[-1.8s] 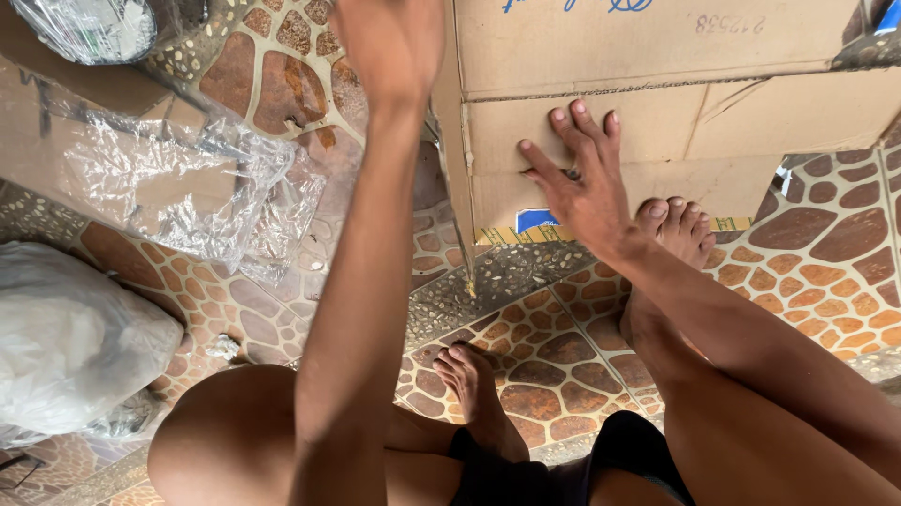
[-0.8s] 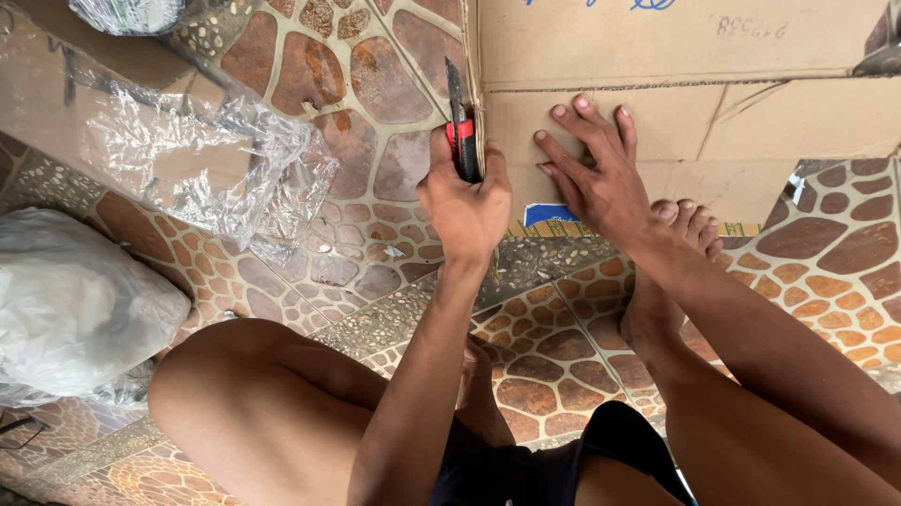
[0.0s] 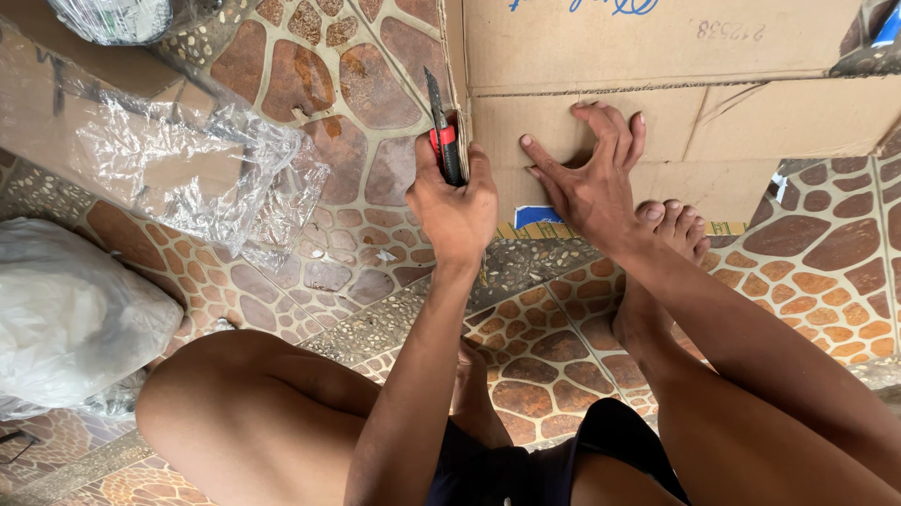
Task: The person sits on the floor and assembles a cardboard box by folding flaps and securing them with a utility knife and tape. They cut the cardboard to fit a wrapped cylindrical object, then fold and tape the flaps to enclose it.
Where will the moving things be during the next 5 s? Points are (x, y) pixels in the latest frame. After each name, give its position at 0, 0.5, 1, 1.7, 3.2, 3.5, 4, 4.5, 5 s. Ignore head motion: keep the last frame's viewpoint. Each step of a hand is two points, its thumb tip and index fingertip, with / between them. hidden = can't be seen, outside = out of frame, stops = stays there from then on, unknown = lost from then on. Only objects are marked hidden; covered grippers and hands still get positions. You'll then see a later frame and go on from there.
red and black utility knife: (443, 136) (446, 136) (441, 135) (444, 137) (556, 147) (561, 133) (565, 121) (564, 122) (565, 113)
large flattened cardboard box with blue logo: (626, 49) (627, 54) (619, 48) (625, 46) (582, 57) stops
narrow plain cardboard strip: (687, 124) (689, 148) (682, 119) (689, 121) stops
left hand: (471, 150)/(453, 127) (468, 148)/(457, 145) (468, 145)/(458, 147) (468, 149)/(459, 152) (571, 143)/(559, 145) (578, 134)/(564, 143) (583, 135)/(567, 122) (583, 145)/(564, 129) (590, 132)/(571, 132)
right hand: (534, 169)/(525, 145) (554, 204)/(557, 163) (547, 165)/(546, 129) (543, 166)/(540, 130) (567, 157)/(566, 127) (573, 163)/(570, 127) (577, 161)/(570, 129) (577, 164)/(571, 130) (583, 162)/(582, 120)

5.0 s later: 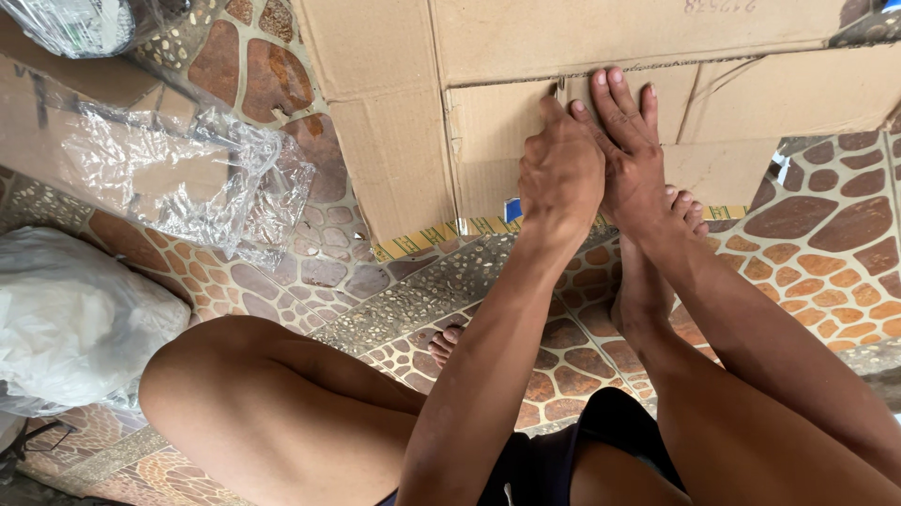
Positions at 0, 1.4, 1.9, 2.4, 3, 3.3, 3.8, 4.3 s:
red and black utility knife: (553, 96) outside outside outside outside outside hidden hidden
large flattened cardboard box with blue logo: (563, 39) outside outside outside outside outside stops
narrow plain cardboard strip: (680, 104) hidden outside outside outside outside stops
left hand: (579, 115)/(562, 116) outside outside outside outside outside outside outside

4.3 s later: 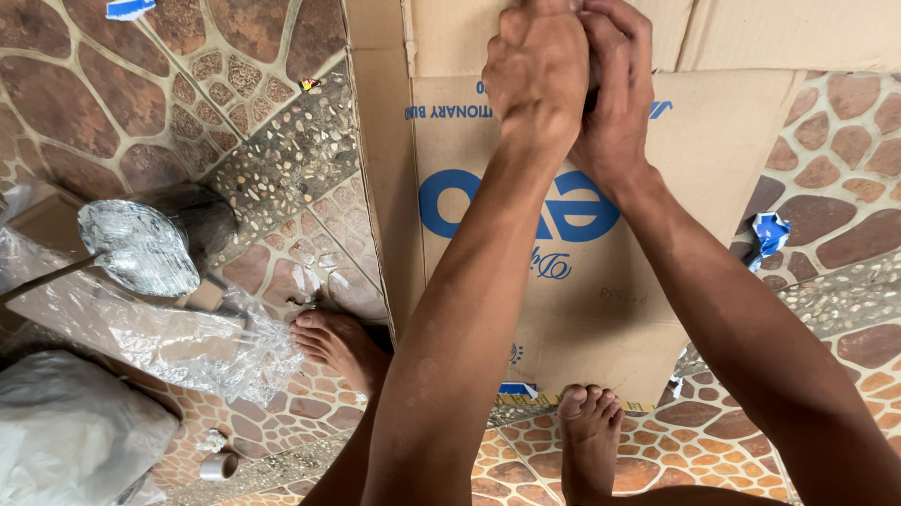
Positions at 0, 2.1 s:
left hand: outside/(552, 32) (488, 191)/(468, 157)

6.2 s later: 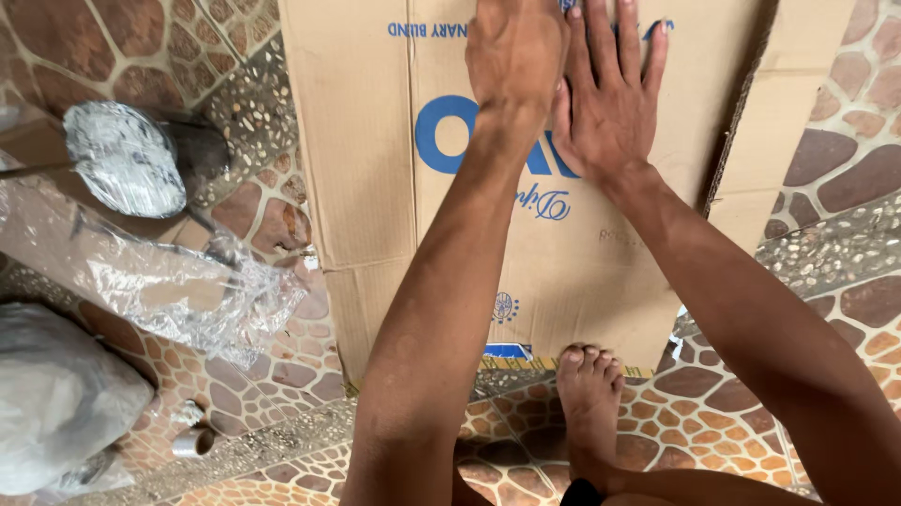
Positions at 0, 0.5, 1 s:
red and black utility knife: (515, 55) (531, 48) (524, 89)
left hand: (543, 6)/(537, 9) (562, 65)/(538, 30) (528, 112)/(502, 91)

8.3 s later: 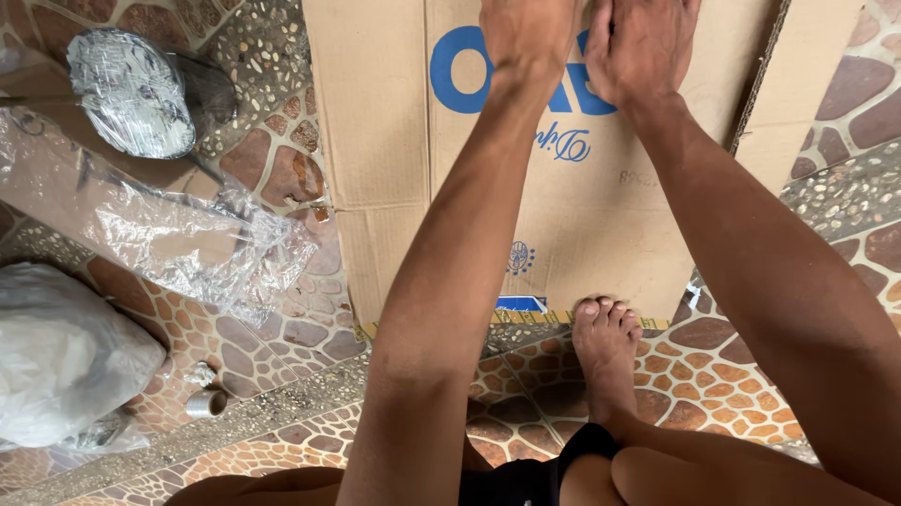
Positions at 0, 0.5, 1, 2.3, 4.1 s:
red and black utility knife: hidden hidden (292, 151) (307, 185) (307, 185)
large flattened cardboard box with blue logo: (528, 119) (528, 119) (528, 119) (578, 160) (644, 142)

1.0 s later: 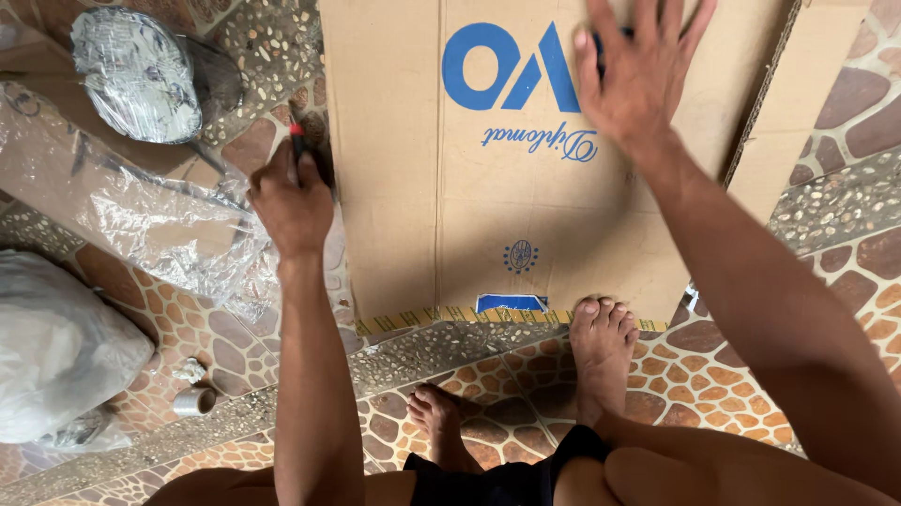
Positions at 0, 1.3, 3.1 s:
red and black utility knife: (297, 143) (312, 178) (312, 178)
large flattened cardboard box with blue logo: (532, 119) (583, 162) (643, 148)
left hand: (297, 152)/(279, 125) (501, 142)/(502, 78) unknown
right hand: (577, 41)/outside (544, 117)/(550, 56) (540, 228)/(570, 168)

